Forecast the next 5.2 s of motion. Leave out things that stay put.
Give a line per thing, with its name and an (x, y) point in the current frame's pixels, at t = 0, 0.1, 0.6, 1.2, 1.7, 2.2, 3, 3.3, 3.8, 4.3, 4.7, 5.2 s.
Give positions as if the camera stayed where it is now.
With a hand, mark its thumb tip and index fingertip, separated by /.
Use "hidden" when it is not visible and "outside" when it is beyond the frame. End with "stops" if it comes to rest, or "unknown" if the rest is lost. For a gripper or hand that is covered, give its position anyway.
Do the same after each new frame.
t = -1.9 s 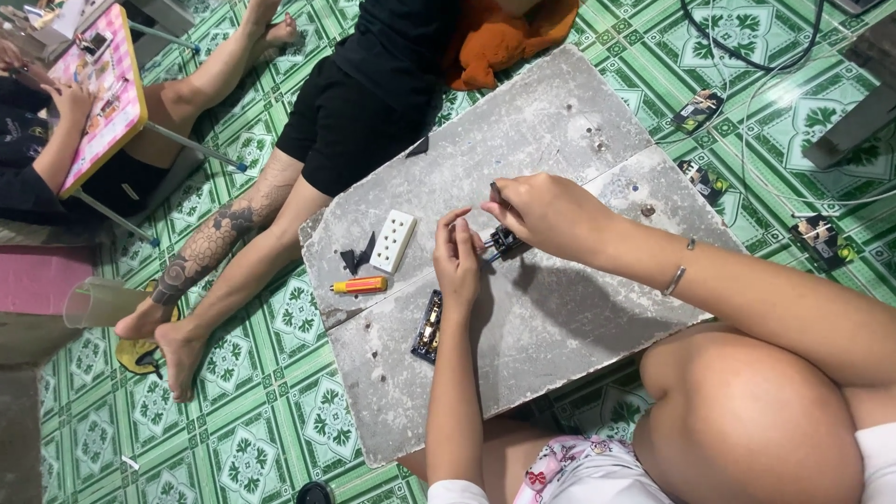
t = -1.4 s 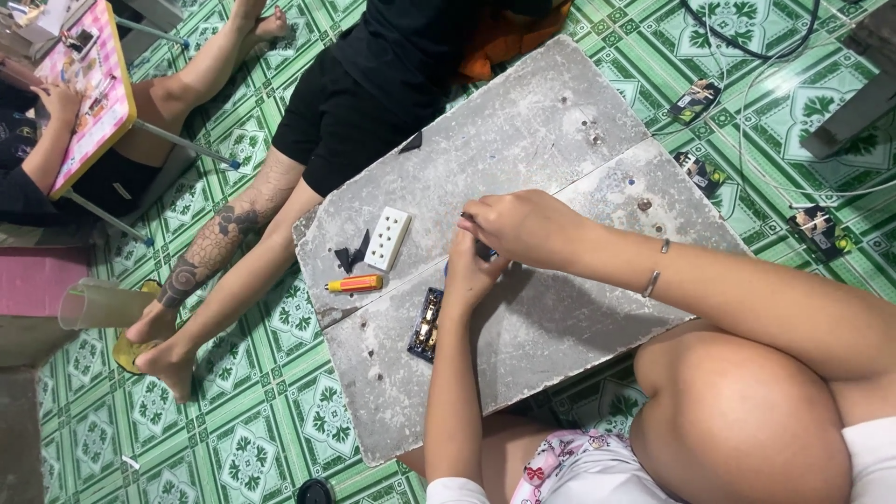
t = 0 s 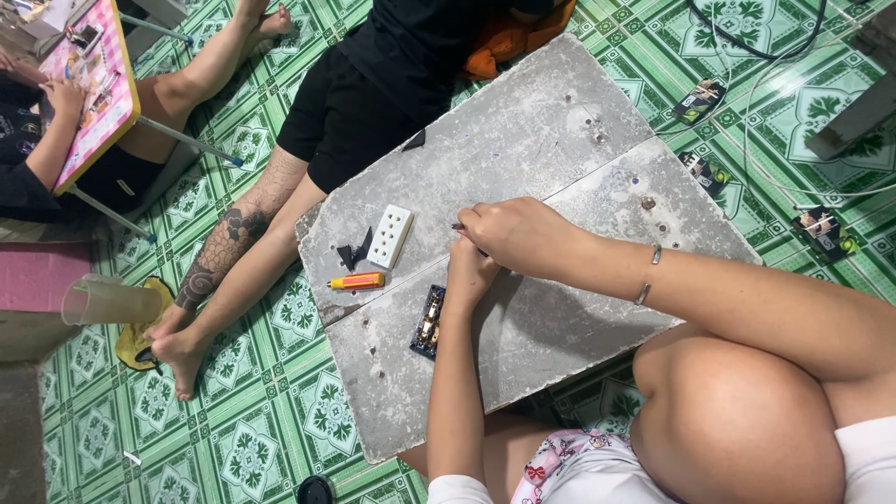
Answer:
thin metal screwdriver: (461, 228) (461, 227) (461, 228) (462, 221) (459, 231) (462, 218) (458, 217) (455, 225) (472, 197) (478, 196) (473, 203) (466, 194)
left hand: (503, 250)/(496, 233) (502, 251)/(495, 234) (502, 252)/(497, 236) (504, 249)/(498, 232) (506, 250)/(501, 238) (506, 249)/(502, 235) (505, 246)/(502, 237) (504, 246)/(502, 237) (510, 242)/(504, 221) (510, 241)/(501, 217) (518, 240)/(508, 214) (511, 227)/(506, 225)
right hand: (475, 228)/(480, 224) (476, 228)/(480, 225) (480, 226)/(480, 226) (486, 227)/(485, 227) (491, 242)/(481, 227) (475, 231)/(476, 215) (467, 222)/(476, 218) (471, 227)/(474, 222) (474, 204)/(479, 199) (480, 206)/(482, 202) stops

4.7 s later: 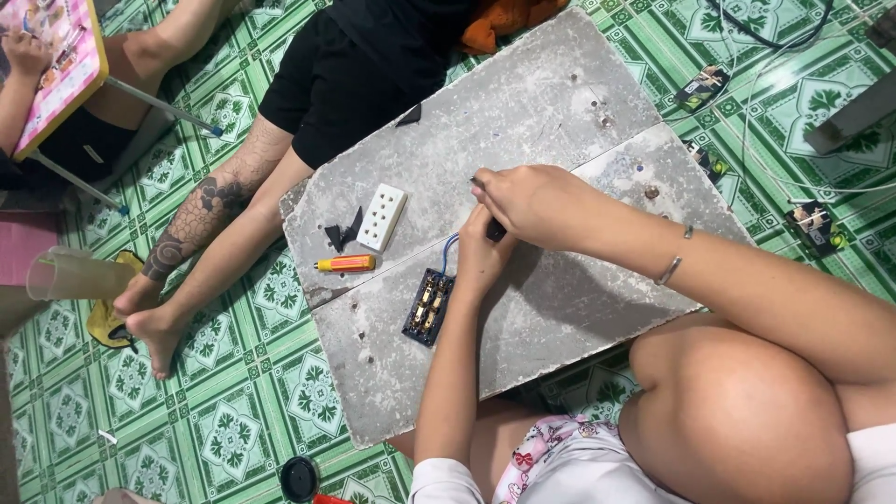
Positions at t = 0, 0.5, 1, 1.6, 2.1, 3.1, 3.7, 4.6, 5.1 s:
thin metal screwdriver: (479, 185) (472, 175) (494, 166) (494, 187) (505, 182) hidden hidden (485, 169) (481, 175)
left hand: (520, 226)/(510, 198) (514, 213)/(509, 210) (509, 209)/(506, 209) (508, 214)/(507, 212) (516, 214)/(507, 206) (512, 211)/(510, 205) (518, 220)/(505, 210) (501, 208)/(504, 205) (499, 210)/(501, 210)
right hand: (489, 194)/(488, 190) (486, 192)/(486, 184) (494, 173)/(500, 185) (497, 198)/(506, 200) (503, 191)/(515, 189) (486, 169)/(496, 170) (452, 208)/(468, 208) (489, 175)/(500, 179) (485, 185)/(494, 183)

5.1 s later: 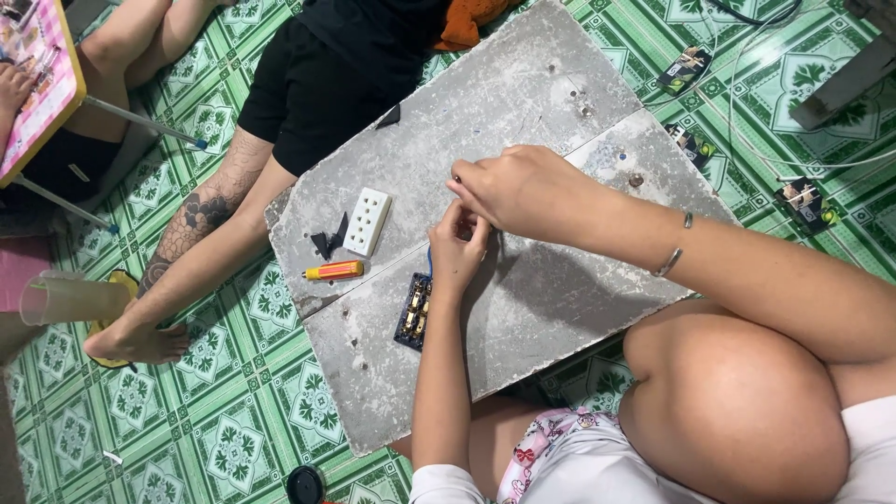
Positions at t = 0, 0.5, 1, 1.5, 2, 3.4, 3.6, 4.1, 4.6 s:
thin metal screwdriver: (458, 179) (465, 178) (472, 174) (471, 174) (475, 170) (478, 175) (481, 175) (476, 182) (482, 176)
left hand: (482, 212)/(484, 212) (483, 211)/(484, 209) (482, 212)/(482, 201) (482, 206)/(482, 195) (484, 207)/(483, 195) (487, 214)/(489, 206) (489, 217)/(487, 210) (494, 212)/(482, 229) (496, 211)/(488, 232)
right hand: (461, 189)/(471, 186) (466, 182)/(475, 181) (478, 178)/(488, 183) (476, 183)/(484, 186) (482, 178)/(488, 181) (482, 187)/(491, 187) (484, 187)/(492, 189) (481, 191)/(484, 187) (483, 187)/(492, 188)

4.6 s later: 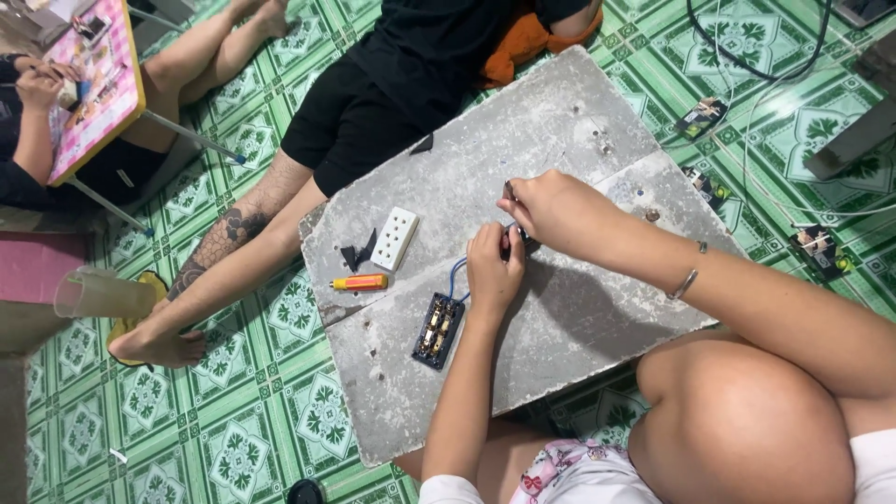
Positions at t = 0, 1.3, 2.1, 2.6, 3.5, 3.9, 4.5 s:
thin metal screwdriver: (510, 193) (507, 193) (499, 202) (495, 210) hidden hidden (516, 206)
small black electrical plug: (521, 241) (514, 235) (511, 237) (501, 246) (522, 239) (526, 237) (525, 231)
left hand: (518, 229)/(508, 248) (517, 226)/(512, 242) (490, 221)/(499, 234) (514, 232)/(505, 224) (518, 227)/(524, 220) stops
right hand: (510, 203)/(518, 205) (514, 208)/(517, 205) (506, 213)/(511, 214) (500, 219)/(510, 220) (497, 179)/(495, 176) (503, 184)/(509, 186) (509, 190)/(506, 189)

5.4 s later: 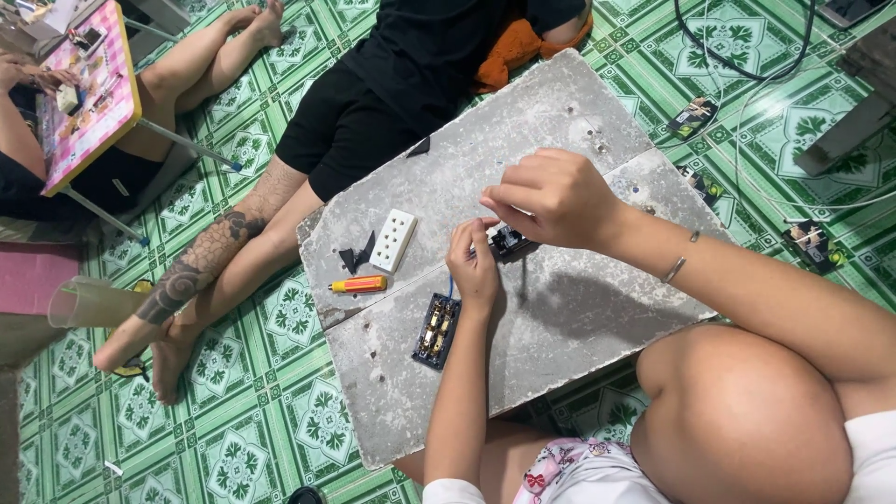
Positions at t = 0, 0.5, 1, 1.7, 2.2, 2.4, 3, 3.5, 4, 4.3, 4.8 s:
thin metal screwdriver: hidden hidden hidden hidden hidden hidden hidden (456, 235) (466, 216) (469, 213) (474, 214)
small black electrical plug: (508, 239) (512, 245) (512, 244) (510, 245) (509, 243) (510, 245) hidden hidden (492, 256) (494, 252) (491, 248)
left hand: (478, 221)/(499, 220) (521, 233)/(510, 221) (518, 231)/(511, 224) (511, 236)/(512, 229) (511, 235)/(512, 228) (511, 236)/(511, 228) (517, 249)/(504, 238) (513, 249)/(503, 245) (500, 242)/(501, 236) (511, 242)/(501, 227) (506, 240)/(502, 228)
right hand: (490, 193)/(497, 198) (490, 188)/(496, 191) (497, 187)/(486, 186) (495, 192)/(469, 187) (493, 192)/(472, 189) (489, 191)/(474, 190) (458, 238)/(458, 231) (463, 237)/(470, 231) (474, 221)/(478, 217) (478, 219)/(481, 213) (481, 219)/(485, 215)

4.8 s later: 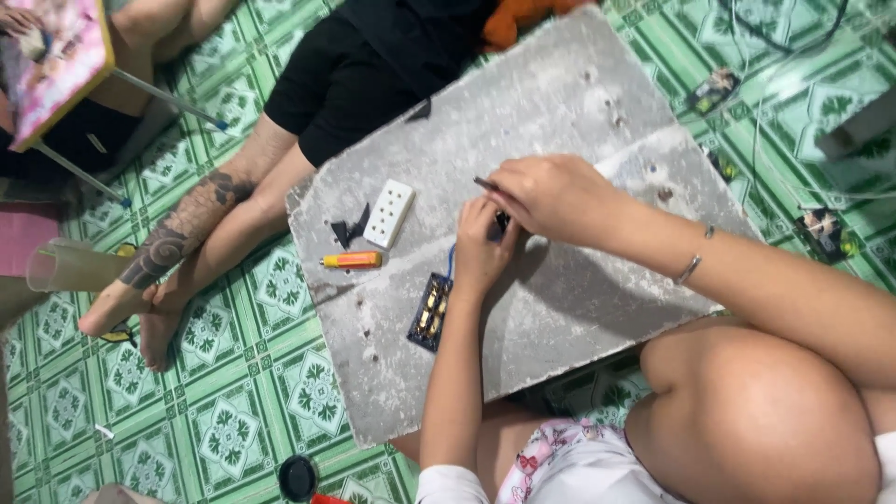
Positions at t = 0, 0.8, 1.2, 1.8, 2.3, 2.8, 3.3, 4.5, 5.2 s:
thin metal screwdriver: (486, 185) (535, 178) (538, 173) (535, 174) (530, 179) (526, 185) (533, 167) hidden hidden
small black electrical plug: (500, 223) (516, 212) (523, 208) (526, 212) (525, 216) (520, 218) (525, 211) (506, 218) (513, 219)
right hand: (494, 191)/(498, 187) (503, 164)/(538, 190) (514, 161)/(539, 186) (497, 171)/(537, 190) (495, 174)/(528, 191) (503, 172)/(529, 194) (507, 160)/(530, 188) (491, 183)/(498, 189) (497, 174)/(506, 182)

